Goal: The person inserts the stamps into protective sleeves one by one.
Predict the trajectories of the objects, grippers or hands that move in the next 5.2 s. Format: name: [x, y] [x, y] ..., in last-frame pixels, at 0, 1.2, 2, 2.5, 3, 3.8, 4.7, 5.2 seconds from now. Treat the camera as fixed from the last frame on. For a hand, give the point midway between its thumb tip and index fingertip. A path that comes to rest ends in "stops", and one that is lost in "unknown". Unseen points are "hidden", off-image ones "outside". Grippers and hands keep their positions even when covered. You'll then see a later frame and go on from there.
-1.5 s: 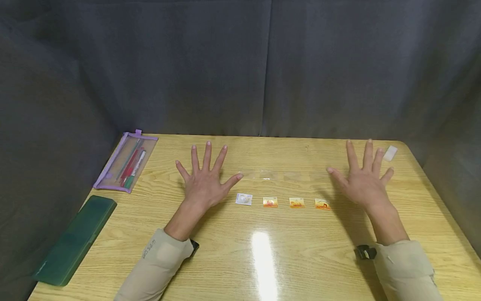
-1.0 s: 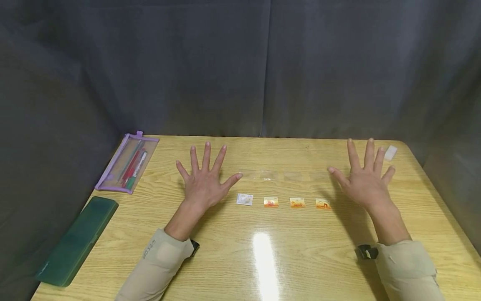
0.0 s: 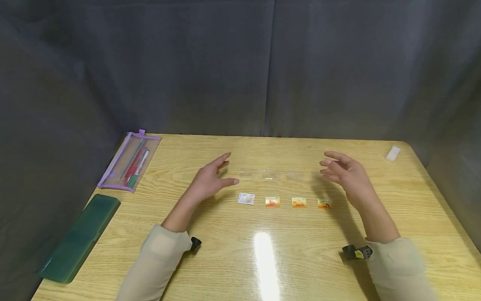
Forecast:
white postage stamp: [247, 199] [247, 199] [247, 199] [245, 199] [246, 198] [278, 177] [281, 175] [282, 176]
left hand: [236, 165] [242, 164] [245, 165] [246, 168] [244, 174] [251, 174] [252, 175] [254, 176]
right hand: [321, 157] [266, 180] [250, 192] [251, 196] [253, 194] [282, 175] stops

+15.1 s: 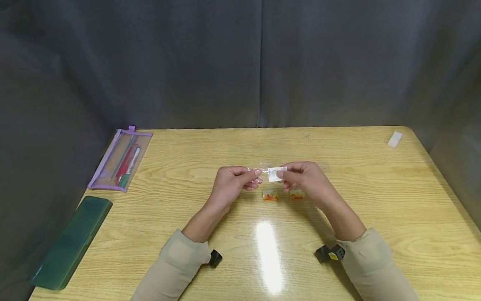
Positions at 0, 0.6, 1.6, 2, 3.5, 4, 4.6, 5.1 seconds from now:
white postage stamp: [277, 174] [273, 172] [267, 173] [268, 175] [268, 175] [267, 175] [273, 178] [265, 175]
clear plastic stamp sleeve: [261, 174] [265, 172] [266, 173] [268, 175] [268, 175] [267, 175] [273, 178] [265, 175]

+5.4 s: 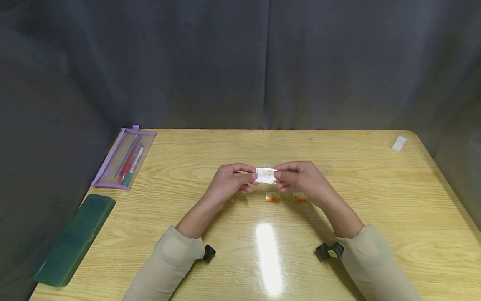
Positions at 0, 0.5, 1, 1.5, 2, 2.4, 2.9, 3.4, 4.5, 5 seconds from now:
white postage stamp: [265, 176] [249, 169] [239, 165] [241, 166] [240, 166] stops
clear plastic stamp sleeve: [265, 176] [249, 169] [239, 165] [241, 166] [240, 166] stops
clear plastic stamp sleeve: [271, 170] [271, 170] [271, 170] [271, 170] [271, 170] [271, 170] [274, 170] [272, 170] [246, 174] [247, 179]
left hand: [257, 173] [244, 168] [235, 163] [241, 157] [263, 157] [270, 161] [269, 168] [266, 167] [246, 168] [247, 174]
right hand: [273, 172] [276, 175] [277, 177] [277, 182] [272, 189] [273, 191] [274, 193] [273, 195] [274, 195] [275, 189]

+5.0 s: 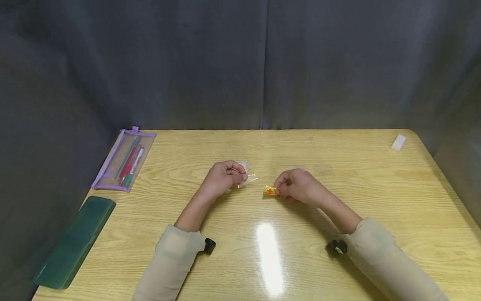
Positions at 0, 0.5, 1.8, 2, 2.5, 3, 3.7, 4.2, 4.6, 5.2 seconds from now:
orange and yellow postage stamp: [271, 191] [280, 172] [285, 171] [284, 171] [280, 173] [281, 173] [281, 173] [279, 175] stops
clear plastic stamp sleeve: [248, 180] [254, 177] [259, 171] [258, 170] [260, 175] [260, 172] [264, 174] stops
left hand: [247, 175] [254, 173] [256, 168] [256, 168] [257, 171] [257, 169] [260, 171] stops
right hand: [276, 189] [282, 171] [286, 169] [286, 169] [282, 170] [283, 170] [283, 170] [281, 173] stops

